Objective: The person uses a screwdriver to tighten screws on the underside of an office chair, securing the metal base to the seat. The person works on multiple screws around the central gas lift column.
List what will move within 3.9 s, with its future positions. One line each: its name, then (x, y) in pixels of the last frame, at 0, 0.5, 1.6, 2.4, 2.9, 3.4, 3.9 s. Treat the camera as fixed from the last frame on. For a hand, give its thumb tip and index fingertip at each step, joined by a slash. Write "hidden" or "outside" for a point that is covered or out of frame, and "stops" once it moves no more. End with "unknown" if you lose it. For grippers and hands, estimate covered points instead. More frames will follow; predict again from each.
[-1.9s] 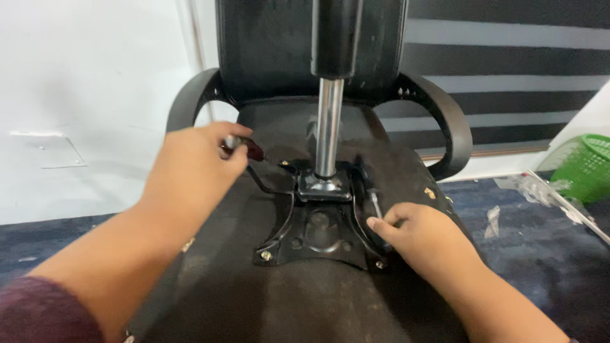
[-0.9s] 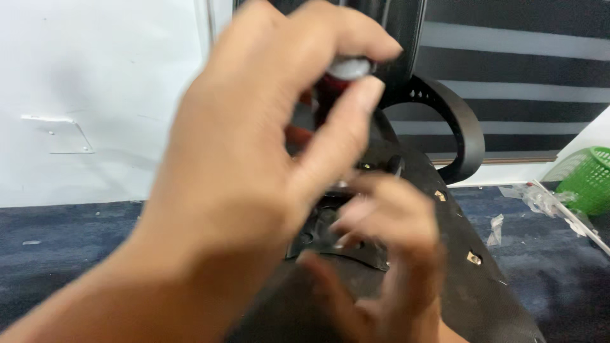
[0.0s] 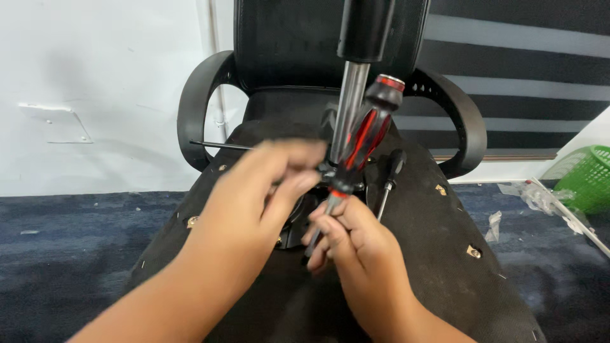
red and black screwdriver: (355, 157) (352, 150) (278, 155) (268, 158) (286, 161) (287, 167) (272, 159)
left hand: (310, 184)/(316, 156) (280, 244)/(274, 228) (274, 240)/(266, 233) (281, 128)/(261, 98) (293, 112)/(302, 91) (295, 108)/(299, 94) (273, 113)/(277, 101)
right hand: (326, 219)/(315, 220) (309, 207)/(308, 197) (269, 213)/(271, 207) (260, 219)/(278, 215) (281, 199)/(275, 192) (292, 196)/(287, 176) (266, 193)/(267, 175)

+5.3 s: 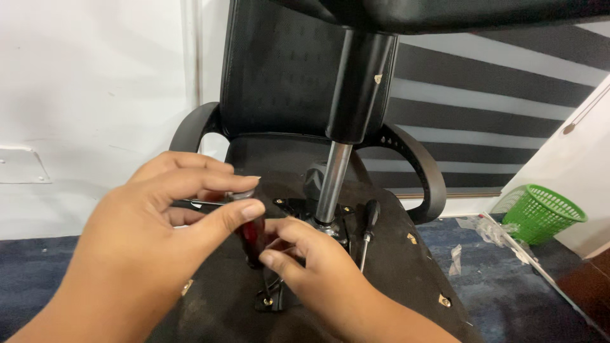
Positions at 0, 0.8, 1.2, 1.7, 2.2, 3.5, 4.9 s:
left hand: (248, 210)/(246, 188) (239, 211)/(244, 194) (249, 218)/(243, 199) (246, 217)/(244, 197) (246, 215)/(243, 196) (246, 203)/(232, 185) (238, 201)/(225, 179)
right hand: (263, 258)/(252, 234) (259, 268)/(253, 243) (260, 273)/(263, 253) (259, 278)/(257, 257) (259, 293)/(257, 263) (265, 296)/(267, 291) (269, 304)/(273, 292)

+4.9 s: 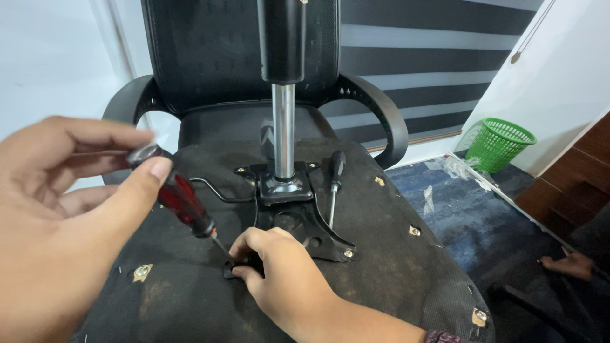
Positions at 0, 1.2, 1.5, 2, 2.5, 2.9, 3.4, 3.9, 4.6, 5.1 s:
red and black screwdriver: (185, 203) (193, 205) (185, 204) (191, 203) (185, 209) (187, 216) (192, 200) (167, 202) (178, 201) (157, 207)
left hand: (155, 165)/(134, 142) (160, 168)/(143, 149) (151, 163)/(137, 141) (159, 171)/(156, 144) (167, 173)/(146, 144) (172, 176)/(149, 160) (166, 168)/(172, 143) (138, 156)/(138, 134) (157, 157)/(157, 141) (142, 151)/(126, 138)
right hand: (233, 275)/(235, 261) (231, 275)/(230, 265) (233, 276)/(234, 264) (234, 273)/(232, 263) (232, 275)/(231, 262) (231, 276)/(232, 265) (234, 271)/(234, 259) (231, 268)/(230, 256) (228, 264)/(235, 252) (202, 263)/(209, 191)

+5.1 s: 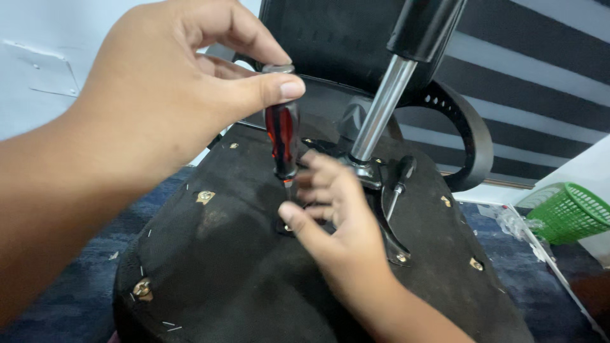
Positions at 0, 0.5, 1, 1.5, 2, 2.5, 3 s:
red and black screwdriver: (282, 141) (322, 128) (330, 139) (319, 135) (328, 145) (324, 151) (329, 145)
left hand: (297, 86)/(285, 71) (294, 170)/(285, 136) (290, 231)/(275, 220) (282, 233)/(273, 222) (282, 239)/(275, 226) (286, 236)/(276, 228) (282, 239)/(276, 227)
right hand: (280, 208)/(306, 149) (320, 101)/(320, 43) (352, 90)/(352, 78) (335, 99)/(330, 86) (342, 104)/(340, 98) (342, 110)/(342, 115) (343, 107)/(350, 103)

